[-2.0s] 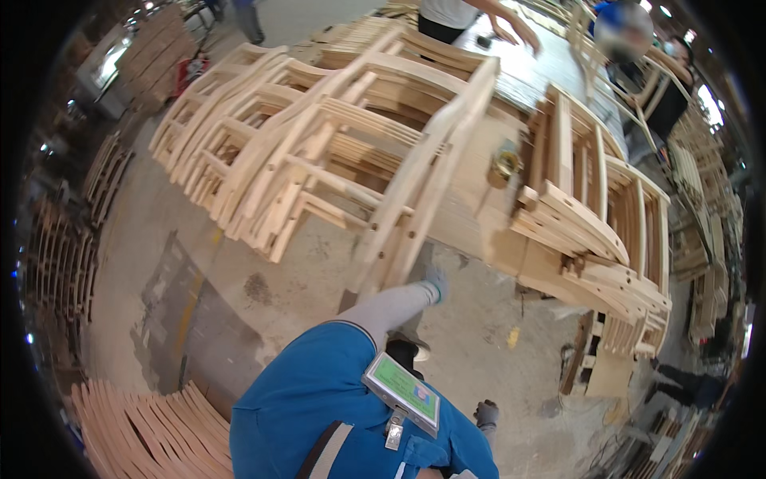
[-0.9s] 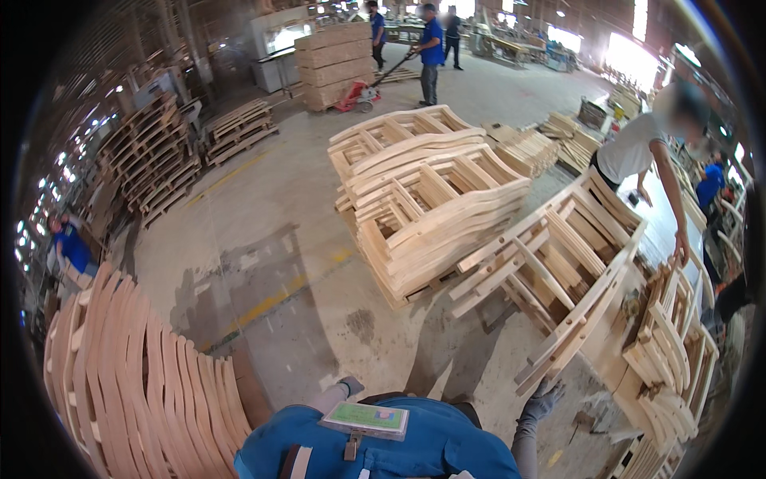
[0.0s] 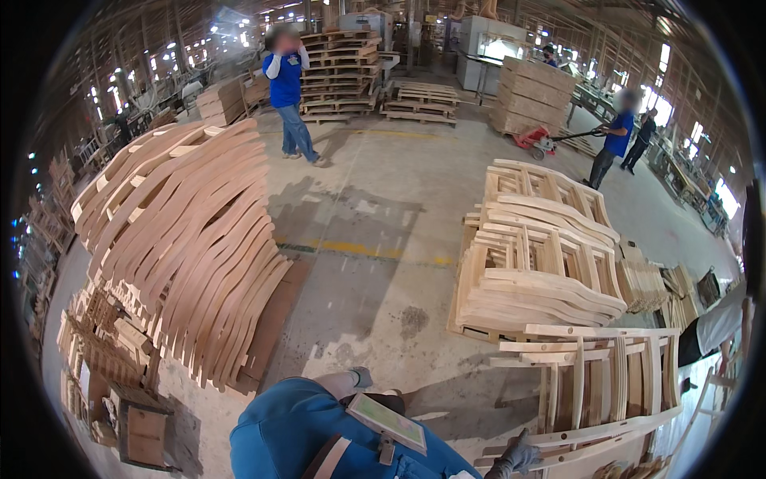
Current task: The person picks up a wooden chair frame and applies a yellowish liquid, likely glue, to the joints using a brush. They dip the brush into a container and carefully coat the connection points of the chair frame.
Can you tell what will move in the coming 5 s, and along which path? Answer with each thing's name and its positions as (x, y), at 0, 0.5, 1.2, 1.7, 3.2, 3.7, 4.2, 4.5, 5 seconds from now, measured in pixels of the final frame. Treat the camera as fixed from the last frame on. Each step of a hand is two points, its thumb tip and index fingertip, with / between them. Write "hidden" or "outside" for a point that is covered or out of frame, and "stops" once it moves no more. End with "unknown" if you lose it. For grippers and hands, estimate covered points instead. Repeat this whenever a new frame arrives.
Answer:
left hand: (369, 393)/(366, 382) (379, 372)/(373, 363) (407, 310)/(400, 310) (508, 271)/(484, 271) (443, 312)/(442, 303) (406, 324)/(398, 321) (431, 327)/(425, 321) (427, 328)/(420, 324) (425, 328)/(417, 326)
right hand: (529, 429)/(539, 446) (527, 432)/(537, 451) (518, 437)/(523, 451) (518, 446)/(531, 461) (519, 442)/(530, 455) (532, 442)/(535, 461) (515, 464)/(525, 478) (515, 465)/(525, 472) (515, 464)/(524, 471)

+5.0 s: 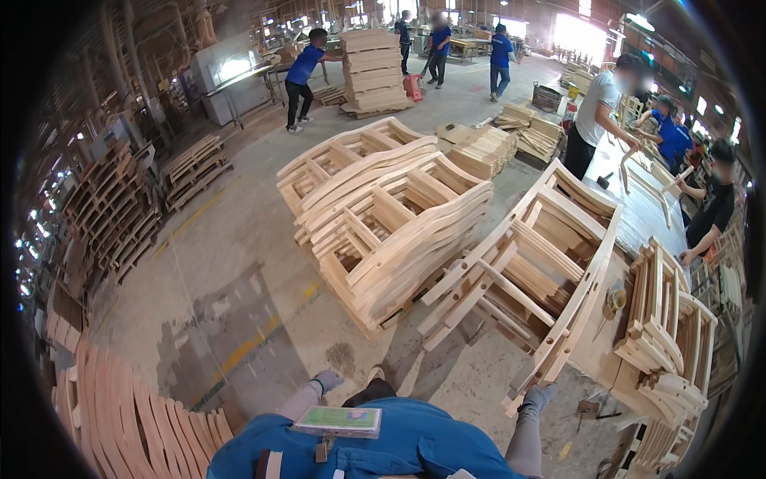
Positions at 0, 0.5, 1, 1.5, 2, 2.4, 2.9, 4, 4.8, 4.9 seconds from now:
left hand: (350, 380)/(343, 382) (350, 379)/(342, 380) (345, 383)/(338, 386) (344, 382)/(336, 387) (344, 381)/(335, 388) (343, 385)/(335, 391) (341, 387)/(336, 390) (342, 389)/(339, 390) (337, 398)/(334, 393) (337, 397)/(333, 392)

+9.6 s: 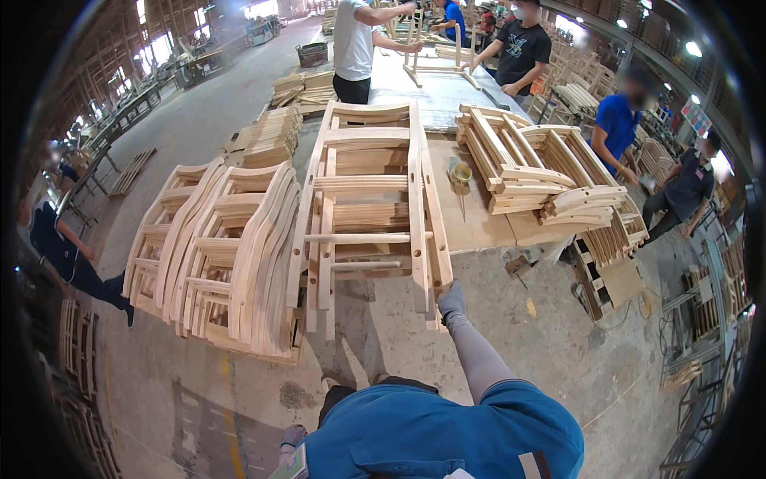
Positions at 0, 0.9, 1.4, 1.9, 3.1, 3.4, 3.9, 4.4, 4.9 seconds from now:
wooden chair back frame: (218, 245) (218, 245) (218, 245) (218, 245) (188, 243) (191, 247) (238, 228) (345, 171) (358, 183)
left hand: (312, 430)/(309, 429) (309, 439)/(310, 438) (294, 439)/(296, 437) (217, 379)/(213, 378) (155, 291)/(147, 288) (160, 291)/(172, 294) (184, 272)/(198, 276) (285, 197)/(292, 202) (323, 224)/(318, 222)
right hand: (443, 292)/(450, 284) (442, 291)/(451, 279) (446, 271)/(461, 253) (239, 297)/(236, 276) (198, 255)/(210, 255) (206, 255)/(225, 255) (273, 268)/(297, 265) (401, 215)/(413, 219) (357, 208)/(364, 203)

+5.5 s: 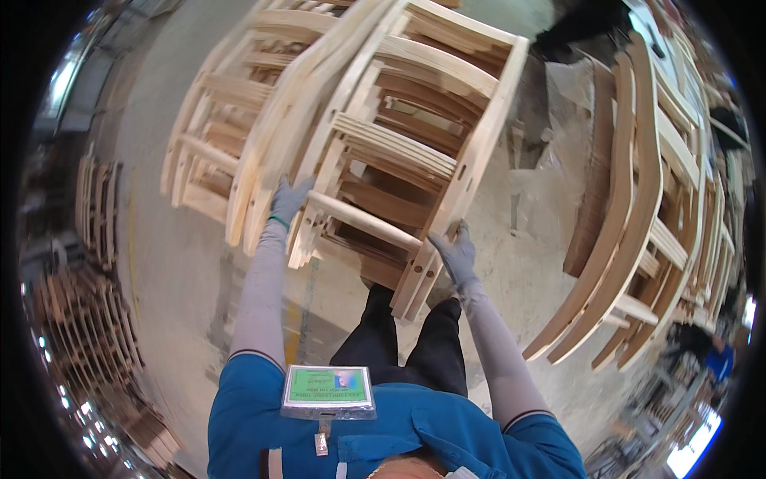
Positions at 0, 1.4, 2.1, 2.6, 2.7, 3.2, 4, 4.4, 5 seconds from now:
wooden chair back frame: (393, 146) (688, 237) (685, 252) (685, 252) (685, 252) (685, 252) hidden hidden hidden
wooden chair back frame: hidden (414, 165) (414, 165) (399, 157) (407, 156) (500, 215) (694, 238) (693, 251) (693, 251)
left hand: (319, 180)/(293, 173) (622, 288)/(613, 264) (497, 227)/(482, 208) (327, 197)/(307, 186) (328, 200)/(312, 186) (391, 285)/(382, 269) (643, 291)/(643, 260) (491, 207)/(458, 178) (329, 197)/(318, 187)
right hand: (432, 237)/(464, 220) (671, 320)/(689, 300) (643, 333)/(654, 315) (443, 213)/(461, 200) (452, 213)/(469, 201) (565, 291)/(595, 262) (708, 305)/(710, 298) (564, 329)/(571, 306) (443, 222)/(464, 216)

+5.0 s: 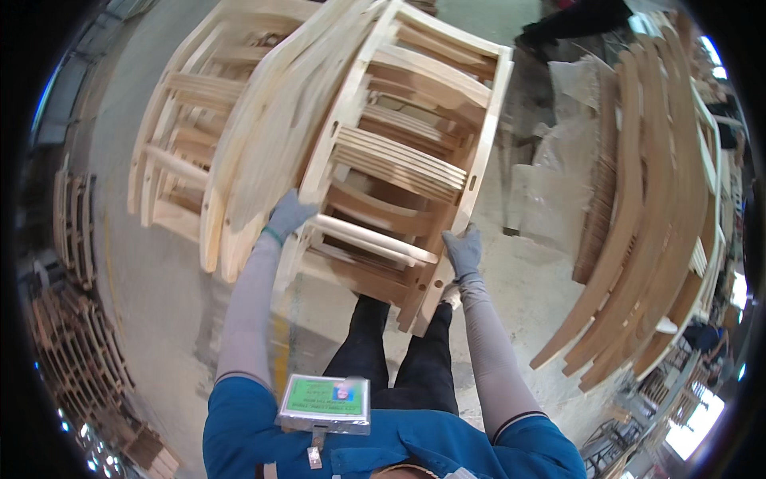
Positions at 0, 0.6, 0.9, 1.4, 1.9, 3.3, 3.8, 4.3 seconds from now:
wooden chair back frame: (399, 165) (539, 203) (685, 252) (718, 252) (709, 255) (709, 255) hidden hidden
wooden chair back frame: hidden (413, 185) (413, 185) (413, 185) (413, 185) (685, 257) (731, 293) (723, 285)
left hand: (315, 208)/(302, 196) (387, 311)/(377, 289) (568, 361)/(570, 316) (686, 320)/(675, 306) (459, 227)/(429, 226) (509, 353)/(517, 303) (705, 347)/(703, 310) (468, 229)/(434, 212)
right hand: (444, 231)/(465, 223) (600, 315)/(626, 273) (673, 346)/(689, 320) (711, 311)/(714, 301) (592, 360)/(593, 334) (673, 349)/(691, 320) (726, 330)/(728, 320) (535, 337)/(532, 316)

